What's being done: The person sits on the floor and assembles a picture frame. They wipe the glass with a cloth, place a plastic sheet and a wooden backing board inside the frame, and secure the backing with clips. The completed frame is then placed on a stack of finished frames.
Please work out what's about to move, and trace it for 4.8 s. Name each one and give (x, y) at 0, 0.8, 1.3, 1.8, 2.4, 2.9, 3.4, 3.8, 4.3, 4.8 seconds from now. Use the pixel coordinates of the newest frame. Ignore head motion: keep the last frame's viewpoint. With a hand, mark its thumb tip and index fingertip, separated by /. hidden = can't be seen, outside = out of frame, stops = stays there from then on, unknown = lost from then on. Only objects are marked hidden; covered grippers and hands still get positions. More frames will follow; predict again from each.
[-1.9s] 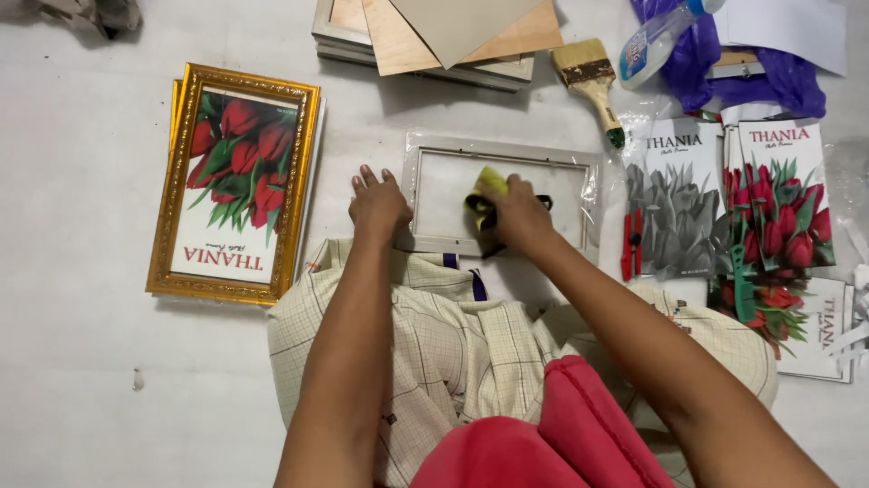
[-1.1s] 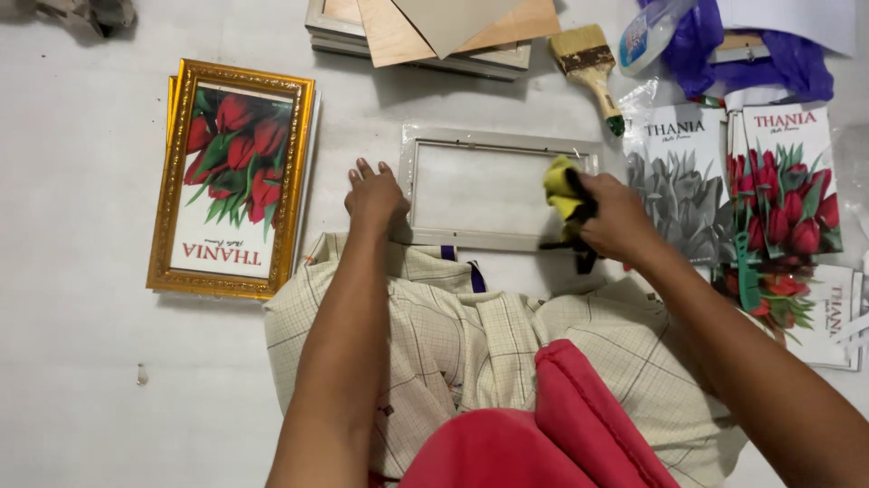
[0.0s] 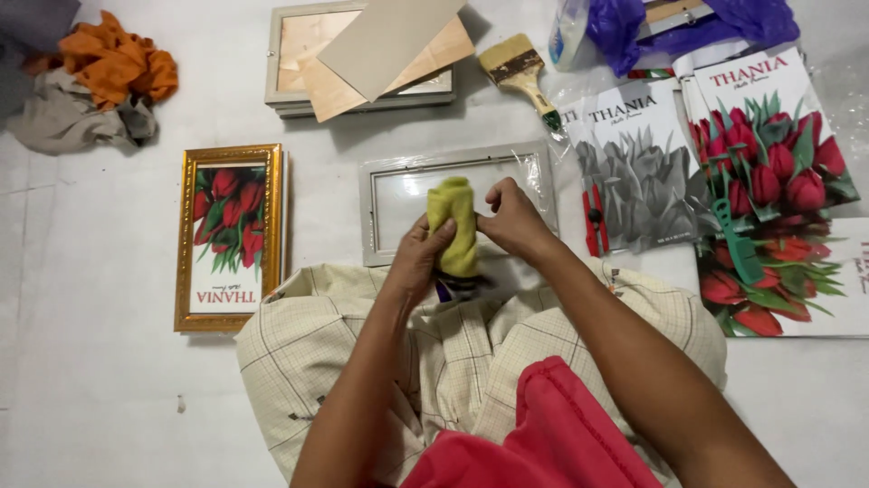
yellow and black cloth: (455, 233) (389, 204) (381, 218) (372, 207) (404, 210) (426, 232) (437, 203) (448, 240) (445, 242) (440, 249)
left hand: (452, 223)/(450, 209) (389, 214)/(387, 204) (403, 200)/(394, 200) (389, 199)/(381, 197) (426, 198)/(425, 196) (447, 230)/(447, 213) (464, 185)/(462, 176) (476, 238)/(480, 224) (478, 235)/(480, 231) (478, 234)/(479, 234)
right hand: (466, 219)/(491, 202) (495, 232)/(499, 204) (489, 225)/(498, 204) (493, 220)/(500, 198) (486, 219)/(483, 202) (492, 224)/(487, 200) (504, 207)/(491, 195) (545, 151)/(541, 122) (568, 176)/(597, 165) (564, 145)/(555, 136)

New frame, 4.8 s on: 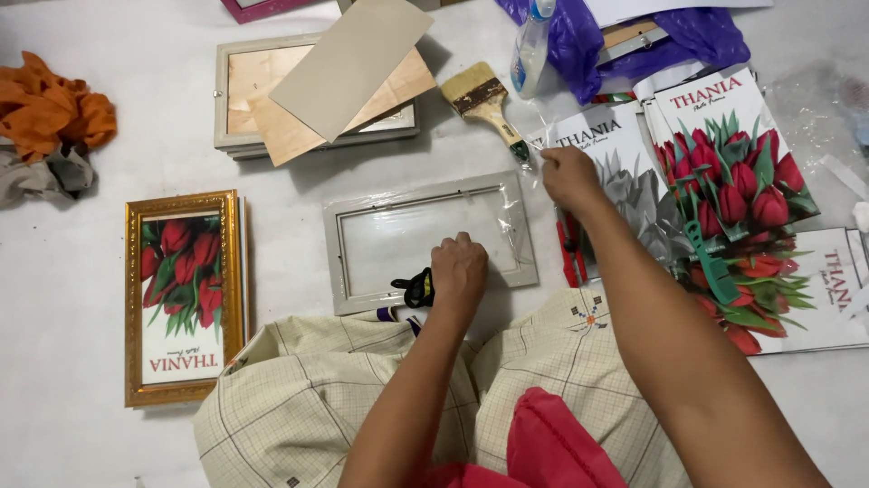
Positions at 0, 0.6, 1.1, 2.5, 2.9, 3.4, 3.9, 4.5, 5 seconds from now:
yellow and black cloth: (429, 281) (434, 279) (435, 278) (439, 272) (437, 274) (436, 272) (444, 246) (442, 278) (335, 280)
red utility knife: (570, 251) (570, 251) (570, 251) (633, 244) (614, 208) (618, 220) (622, 235) stops
clear plastic wrap: (538, 165) (581, 191) (592, 193) (620, 189) (621, 181) (616, 190) (619, 211) stops
left hand: (468, 262)/(468, 261) (470, 255)/(471, 260) (470, 255)/(470, 259) (475, 249)/(475, 253) (473, 250)/(472, 254) (471, 248)/(471, 252) (484, 227)/(486, 212) (487, 276)/(491, 263) (363, 265)/(362, 262)
right hand: (549, 166)/(539, 156) (591, 228)/(618, 216) (582, 247)/(606, 233) (624, 242)/(625, 241) (609, 221)/(623, 200) (578, 204)/(593, 171) (513, 212)/(519, 202) (503, 237)/(476, 213) (489, 239)/(479, 220)

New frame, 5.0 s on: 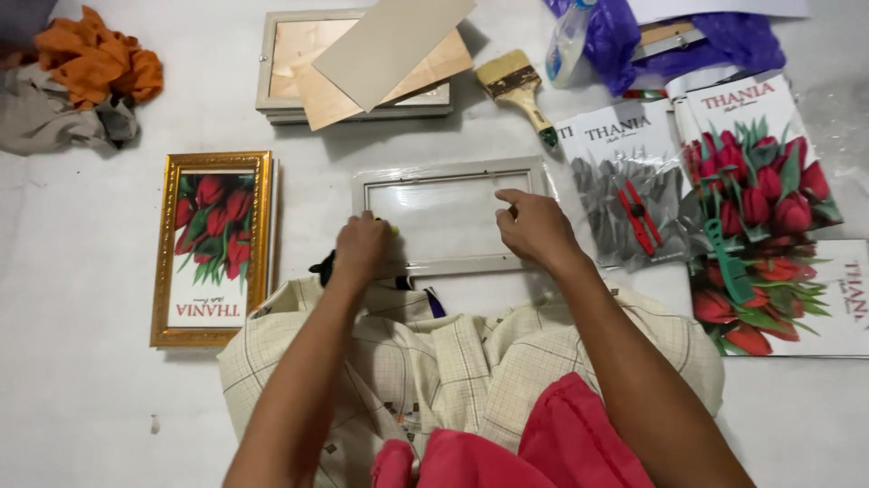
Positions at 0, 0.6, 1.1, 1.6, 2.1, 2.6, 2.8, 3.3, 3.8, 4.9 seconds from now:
yellow and black cloth: (352, 249) (460, 236) (369, 225) (466, 238) (364, 241) (427, 233) (484, 244) (461, 227) (459, 243) (418, 261)
left hand: (379, 238)/(379, 235) (491, 229)/(485, 223) (392, 217)/(375, 218) (501, 225)/(497, 218) (387, 220)/(389, 217) (442, 238)/(443, 214) (503, 253)/(510, 230) (502, 217)/(507, 211) (503, 236)/(503, 232) (452, 246)/(451, 245)
right hand: (504, 215)/(496, 199) (522, 192)/(516, 185) (522, 193)/(518, 187) (526, 189)/(522, 183) (524, 196)/(522, 189) (517, 192)/(517, 186) (520, 188)/(519, 182) (531, 182)/(529, 177) (523, 195)/(518, 191) (510, 231)/(507, 214)

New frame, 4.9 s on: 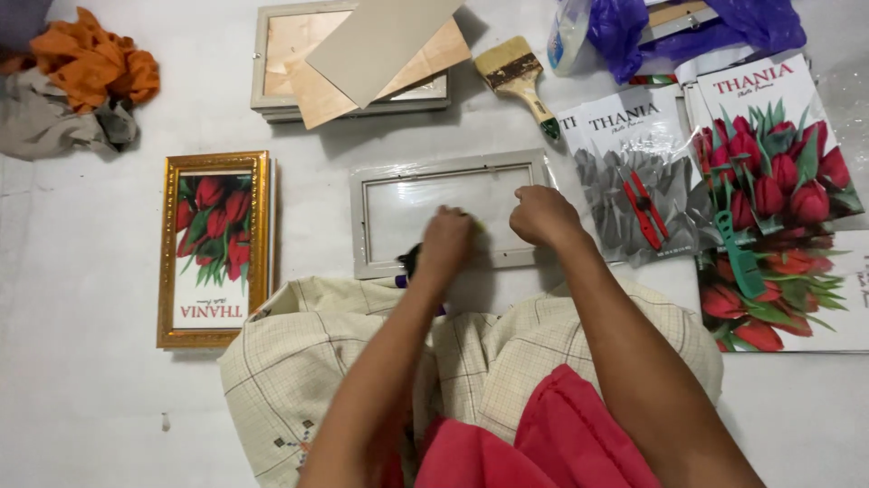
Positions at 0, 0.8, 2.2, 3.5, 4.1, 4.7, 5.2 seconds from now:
yellow and black cloth: (432, 247) (382, 232) (373, 251) (467, 225) (391, 225) (367, 209) (399, 239)
left hand: (466, 231)/(465, 229) (396, 221)/(402, 215) (393, 252)/(407, 235) (491, 222)/(490, 214) (403, 224)/(405, 210) (393, 194)/(396, 187) (428, 244)/(430, 227)
right hand: (523, 213)/(520, 196) (520, 214)/(513, 205) (525, 223)/(522, 219) (546, 173)/(530, 166) (526, 186)/(518, 176) (516, 188)/(511, 180) (514, 193)/(512, 183)

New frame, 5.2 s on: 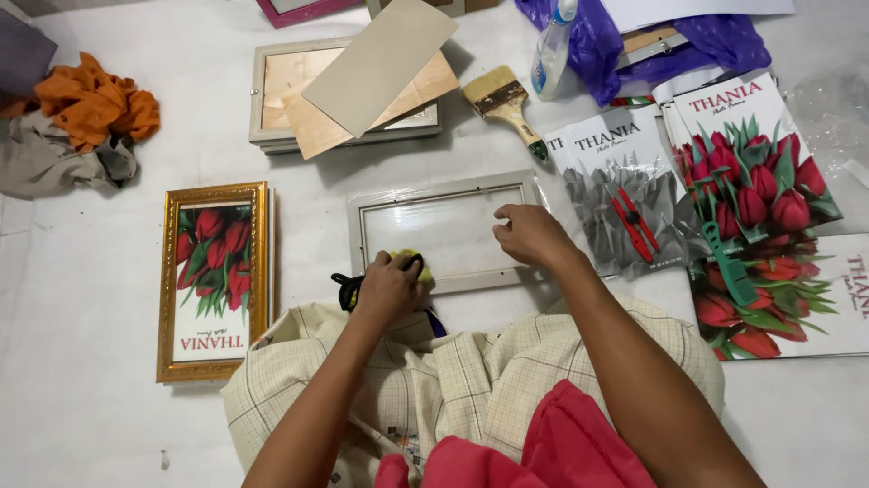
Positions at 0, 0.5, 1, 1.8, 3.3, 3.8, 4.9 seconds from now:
yellow and black cloth: (390, 278) (386, 263) (390, 249) (415, 231) (437, 260) (358, 259) (378, 270)
left hand: (418, 282)/(420, 264) (418, 251)/(418, 248) (423, 238)/(422, 231) (451, 219)/(451, 217) (481, 257)/(480, 252) (388, 244)/(390, 238) (417, 263)/(417, 257)
right hand: (501, 230)/(499, 219) (498, 232)/(494, 218) (498, 233)/(497, 221) (507, 227)/(515, 213) (523, 208)/(530, 199) (516, 213)/(526, 203) (516, 216)/(524, 206)

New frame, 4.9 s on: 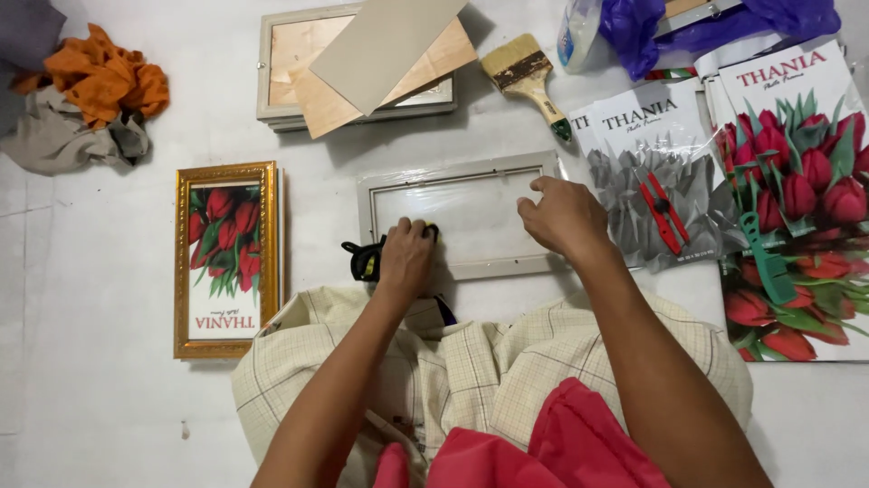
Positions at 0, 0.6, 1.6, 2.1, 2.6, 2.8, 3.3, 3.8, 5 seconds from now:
yellow and black cloth: (384, 253) (471, 228) (472, 223) (405, 235) (439, 155) (527, 101) (528, 110) stops
beige rectangular sheet: (387, 45) (387, 45) (387, 45) (387, 45) (387, 45) (387, 45) (387, 48) (387, 75) (439, 246)
left hand: (425, 247)/(425, 240) (524, 228)/(524, 217) (520, 211)/(517, 204) (440, 226)/(445, 214) (474, 155)/(490, 151) (504, 123)/(527, 70) (363, 132)/(366, 126) (314, 135)/(320, 129) (390, 261)/(383, 238)
right hand: (529, 202)/(539, 190) (525, 203)/(535, 195) (523, 208)/(519, 201) (526, 216)/(526, 202) (527, 214)/(529, 200) (528, 215)/(533, 203) (516, 216)/(518, 202) (522, 193)/(523, 178) (519, 245)/(549, 203)

